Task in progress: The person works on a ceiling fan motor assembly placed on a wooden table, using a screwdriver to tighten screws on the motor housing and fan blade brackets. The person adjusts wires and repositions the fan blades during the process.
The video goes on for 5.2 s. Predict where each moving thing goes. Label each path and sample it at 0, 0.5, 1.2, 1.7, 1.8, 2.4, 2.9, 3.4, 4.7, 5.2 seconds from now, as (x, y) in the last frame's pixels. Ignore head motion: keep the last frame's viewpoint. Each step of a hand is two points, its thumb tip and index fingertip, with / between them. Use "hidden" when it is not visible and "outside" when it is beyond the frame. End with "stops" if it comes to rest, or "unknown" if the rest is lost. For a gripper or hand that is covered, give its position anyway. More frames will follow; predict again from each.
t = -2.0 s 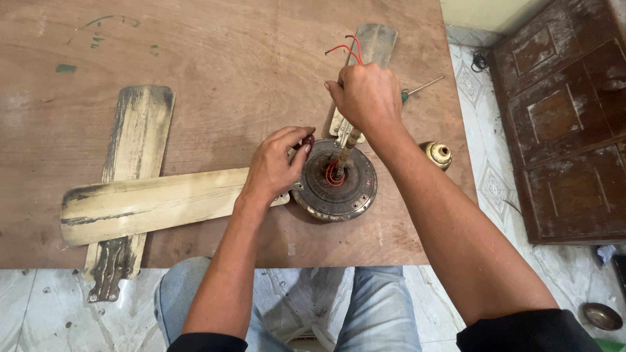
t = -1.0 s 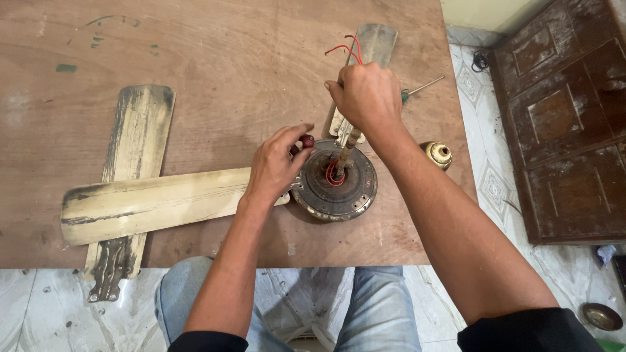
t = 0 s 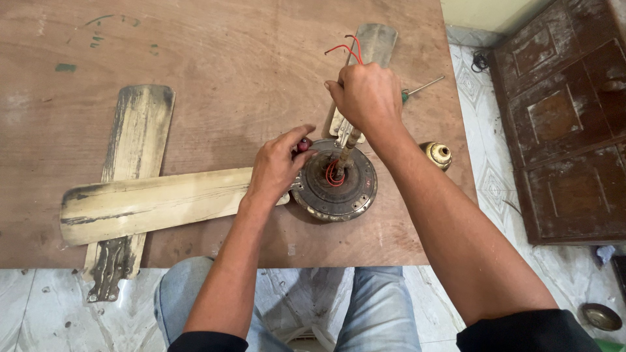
left hand: (315, 154)/(313, 128) (307, 149)/(315, 124) (312, 152)/(311, 136) (311, 154)/(311, 126) (310, 151)/(310, 128) (302, 143)/(309, 124) (310, 146)/(314, 128) (308, 142)/(308, 133) (311, 145)/(312, 134) (314, 150)/(314, 135)

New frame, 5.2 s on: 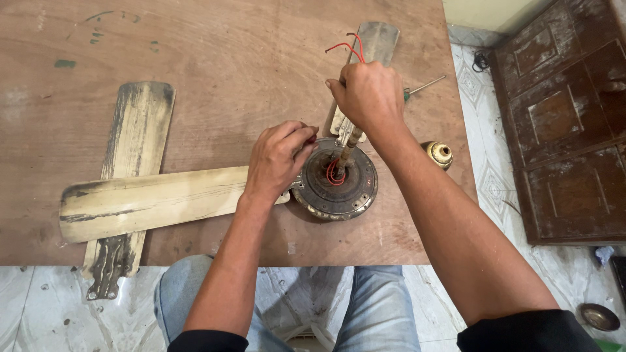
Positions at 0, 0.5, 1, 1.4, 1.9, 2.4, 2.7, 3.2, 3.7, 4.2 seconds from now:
red-handled screwdriver: (310, 140) (309, 138) (311, 140) (312, 140) (310, 142) (309, 141) (308, 142) (304, 150) (298, 152) (237, 132)
left hand: (315, 148)/(315, 133) (311, 144)/(311, 131) (314, 146)/(316, 132) (314, 146)/(314, 133) (314, 148)/(312, 135) (310, 148)/(312, 132) (312, 151)/(311, 132) (317, 158)/(300, 145) (315, 158)/(293, 148) (255, 129)/(241, 128)

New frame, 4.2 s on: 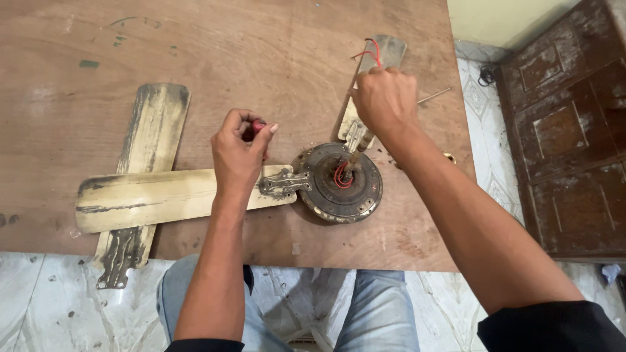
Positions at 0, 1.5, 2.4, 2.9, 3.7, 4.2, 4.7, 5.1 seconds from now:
red-handled screwdriver: (257, 128) (299, 214) (328, 230) stops
fan motor assembly with rod, red wires and one blade: (339, 183) (351, 172) stops
small screw: hidden (313, 142) (355, 203) (355, 200) (359, 196) (356, 192) (353, 184) (355, 185)
left hand: (274, 126)/(260, 125) (360, 230)/(352, 221) (344, 203)/(343, 191) (351, 203)/(352, 195) (341, 188)/(342, 183) (346, 192)/(345, 186) (344, 184)/(343, 183) (353, 192)/(351, 183)
right hand: (352, 89)/(366, 86) (317, 140)/(318, 135) (369, 210)/(364, 201) (362, 201)/(356, 195) (367, 203)/(362, 189) (364, 203)/(362, 190) (360, 194)/(358, 183) (361, 186)/(354, 186)

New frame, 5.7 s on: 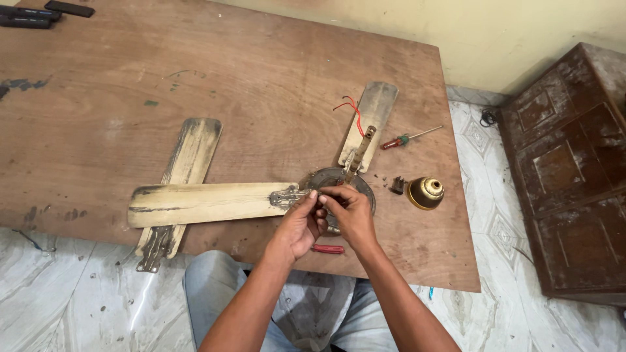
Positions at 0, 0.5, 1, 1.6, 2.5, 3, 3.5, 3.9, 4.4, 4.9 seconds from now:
cream fan blade with metal bracket: (217, 202) (217, 202) (217, 202) (217, 202) (225, 179) (223, 155) (211, 155) (212, 155) (218, 155) (221, 150)
small screw: (318, 194) (332, 195) (390, 182) hidden hidden hidden hidden hidden hidden hidden
left hand: (313, 192)/(318, 198) (322, 202)/(323, 210) (317, 250)/(316, 248) (322, 253)/(320, 244) (267, 191)/(267, 185) (275, 171)/(275, 167) (277, 174)/(278, 170) (277, 176)/(277, 169) (279, 176)/(279, 169) (266, 169)/(278, 166)
right hand: (322, 198)/(321, 191) (335, 199)/(334, 195) (391, 184)/(393, 182) (385, 177)/(386, 173) (354, 237)/(352, 233) (332, 166)/(328, 169) (335, 166)/(331, 168) (338, 172)/(333, 170) (338, 175)/(336, 170) (335, 181)/(333, 175)

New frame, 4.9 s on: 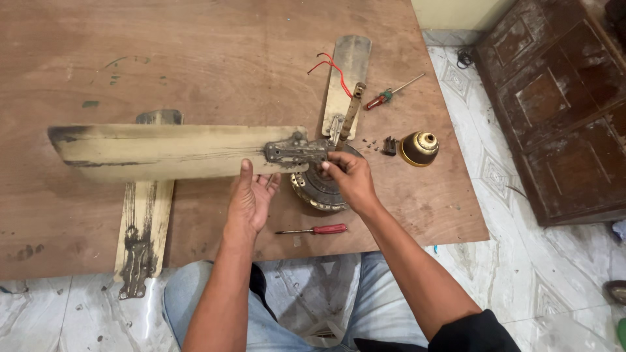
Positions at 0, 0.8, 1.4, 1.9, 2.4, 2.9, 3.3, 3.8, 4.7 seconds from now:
cream fan blade with metal bracket: (186, 152) (178, 156) (178, 157) (187, 166) (177, 157) (164, 151) (159, 152) (201, 152) (190, 150)
left hand: (245, 166)/(257, 157) (257, 165)/(252, 150) (257, 165)/(253, 153) (215, 166)/(238, 157) (248, 161)/(246, 147) (250, 162)/(248, 149) (244, 158)/(246, 149) (257, 162)/(253, 148) (165, 184)/(213, 156)
right hand: (324, 164)/(321, 158) (328, 165)/(321, 162) (326, 167)/(320, 163) (321, 174)/(318, 168) (330, 159)/(322, 160) (325, 163)/(321, 159) (323, 168)/(322, 162) (339, 156)/(331, 154) (231, 200)/(222, 183)

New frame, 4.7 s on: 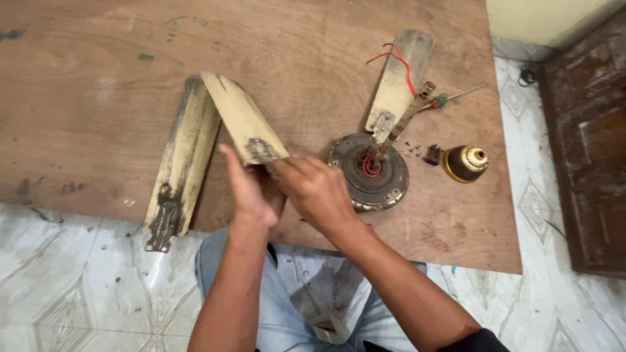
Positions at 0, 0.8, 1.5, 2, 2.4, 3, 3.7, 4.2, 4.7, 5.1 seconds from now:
red-handled screwdriver: hidden (345, 235) (332, 197) (326, 196) (329, 207) (320, 198) (305, 191) (288, 191) (288, 198) (286, 205)
cream fan blade with metal bracket: (243, 122) (201, 175) (214, 166) stops
left hand: (219, 149)/(265, 131) (121, 257)/(148, 240) (340, 188)/(346, 185) (330, 182)/(330, 174) (335, 187)/(339, 191) (323, 194)/(320, 178) (309, 186)/(306, 168) (290, 181)/(293, 169) (292, 189)/(295, 178) (290, 195)/(294, 186)
right hand: (279, 177)/(274, 158) (355, 240)/(356, 227) (349, 220)/(350, 201) (362, 187)/(395, 173) (359, 203)/(403, 186) (389, 205)/(414, 184) (404, 205)/(422, 201) (379, 239)/(425, 223) (378, 236)/(426, 218) (377, 237)/(423, 215)

